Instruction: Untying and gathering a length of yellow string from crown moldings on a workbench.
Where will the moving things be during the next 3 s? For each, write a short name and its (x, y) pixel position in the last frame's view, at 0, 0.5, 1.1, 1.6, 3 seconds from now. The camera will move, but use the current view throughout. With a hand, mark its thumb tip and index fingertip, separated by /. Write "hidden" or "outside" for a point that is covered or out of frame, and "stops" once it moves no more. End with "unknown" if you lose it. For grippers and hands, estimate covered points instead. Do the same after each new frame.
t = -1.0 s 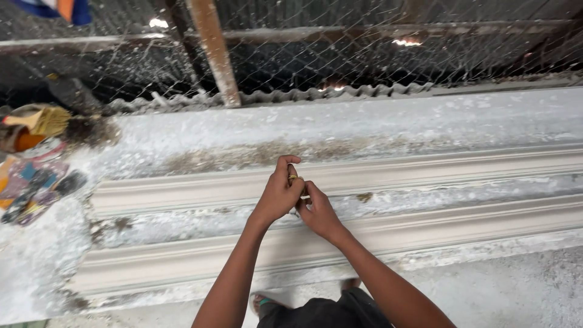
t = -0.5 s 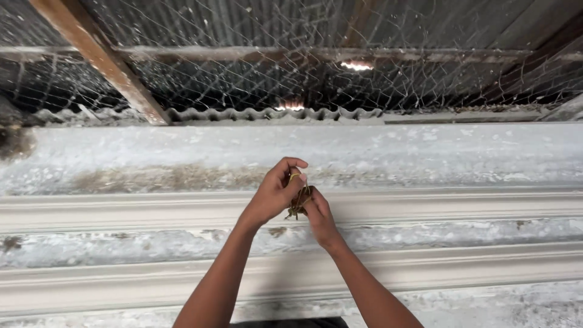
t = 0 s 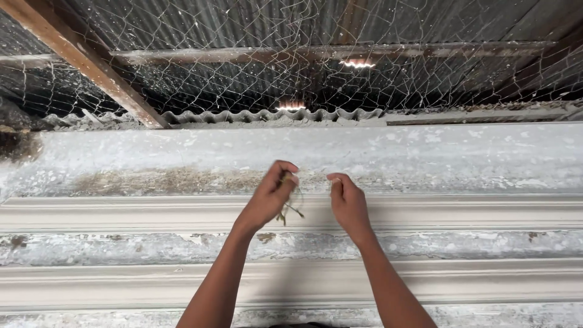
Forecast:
yellow string: (291, 198) (299, 208) (314, 190) (346, 178) hidden
left hand: (294, 180)/(296, 175) (304, 192)/(308, 189) (312, 189)/(310, 165) (339, 178)/(337, 184) (323, 109)/(314, 98)
right hand: (334, 180)/(326, 177) (308, 194)/(299, 179) (317, 182)/(309, 172) (366, 164)/(364, 148) (355, 204)/(342, 197)

